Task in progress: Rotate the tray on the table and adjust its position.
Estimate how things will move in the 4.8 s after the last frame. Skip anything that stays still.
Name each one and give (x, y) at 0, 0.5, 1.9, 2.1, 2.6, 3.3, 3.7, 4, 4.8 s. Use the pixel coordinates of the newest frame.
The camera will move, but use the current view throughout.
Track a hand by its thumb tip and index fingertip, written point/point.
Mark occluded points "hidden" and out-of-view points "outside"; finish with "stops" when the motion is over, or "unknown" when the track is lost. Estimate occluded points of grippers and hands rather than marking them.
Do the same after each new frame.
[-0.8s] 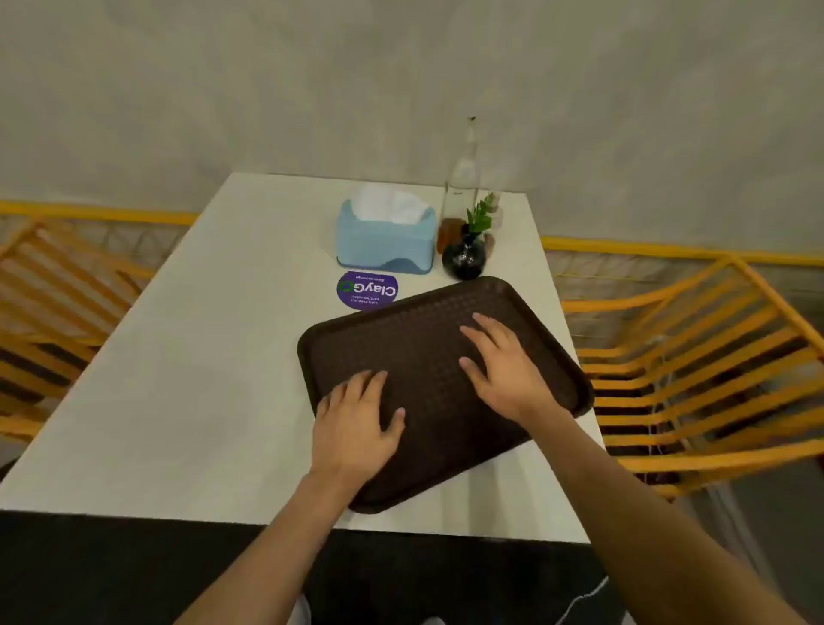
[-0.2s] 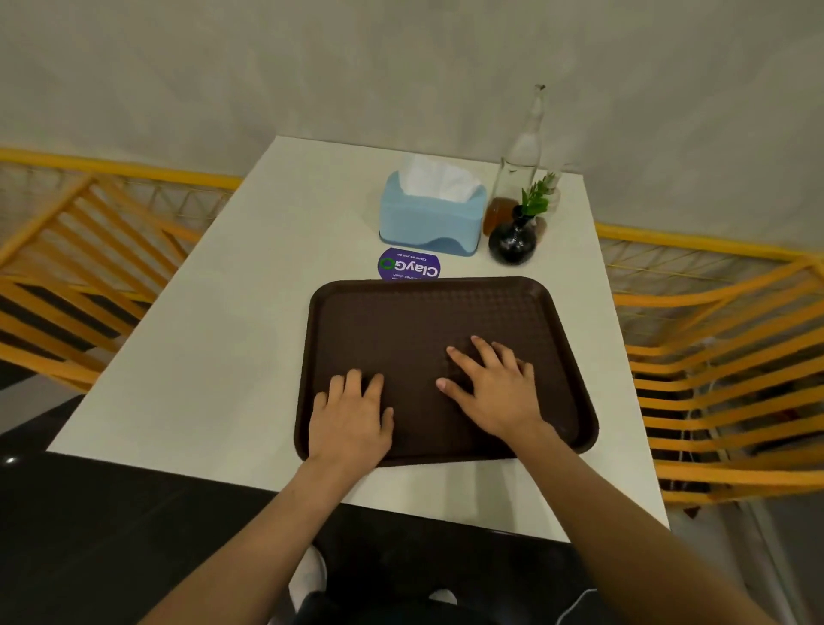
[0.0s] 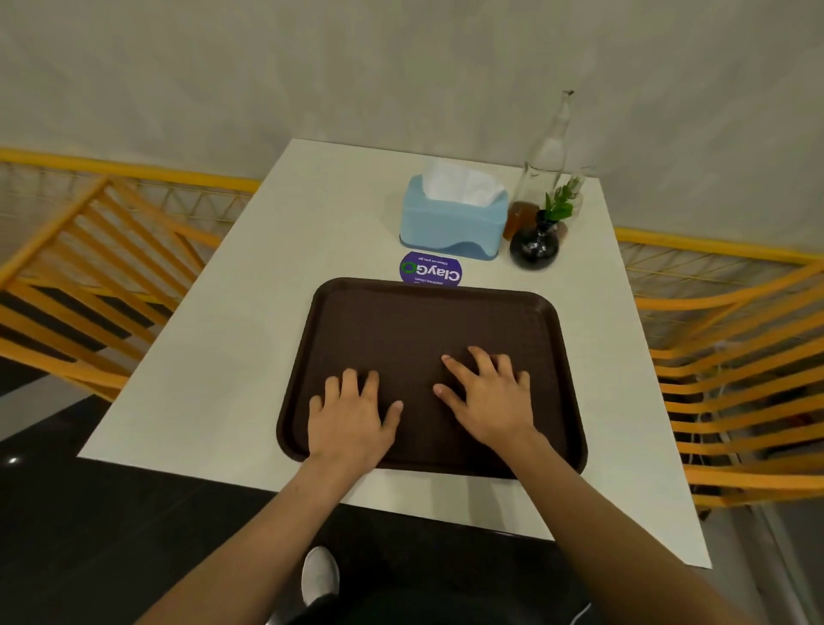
dark brown plastic tray: (433, 372) (383, 374) (325, 361) (304, 353) (289, 324) (291, 315) (289, 323) (289, 323) (281, 324)
left hand: (399, 400)/(372, 372) (349, 387)/(326, 338) (222, 348)/(216, 322) (207, 328)/(205, 301) (212, 296)/(202, 266) (218, 304)/(204, 269) (217, 311)/(203, 275) (217, 311)/(203, 275) (198, 282)/(198, 259)
right hand: (439, 385)/(448, 357) (439, 339)/(434, 318) (400, 328)/(406, 308) (381, 325)/(394, 308) (349, 312)/(380, 293) (337, 324)/(381, 298) (338, 332)/(382, 304) (338, 332)/(382, 305) (342, 319)/(389, 300)

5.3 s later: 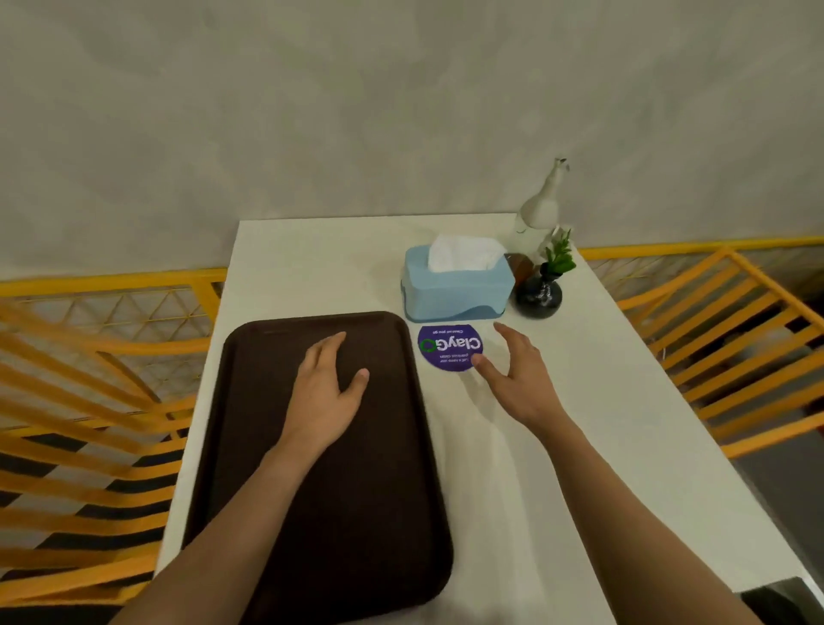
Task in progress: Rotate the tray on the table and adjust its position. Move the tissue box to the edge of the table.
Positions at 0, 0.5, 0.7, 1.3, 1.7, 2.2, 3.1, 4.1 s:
light blue tissue box: (456, 281) (459, 279) (457, 280) (450, 270) (405, 250) (310, 233) (282, 218) (285, 216)
left hand: (365, 369)/(340, 332) (454, 316)/(392, 276) (452, 310)/(394, 275) (442, 292)/(410, 270) (394, 276)/(363, 253) (287, 256)/(258, 232) (260, 237)/(235, 219) (262, 235)/(238, 222)
right hand: (472, 355)/(496, 325) (492, 295)/(514, 262) (491, 305)/(506, 272) (491, 291)/(504, 268) (444, 268)/(458, 244) (340, 250)/(357, 226) (305, 230)/(321, 212) (304, 235)/(324, 221)

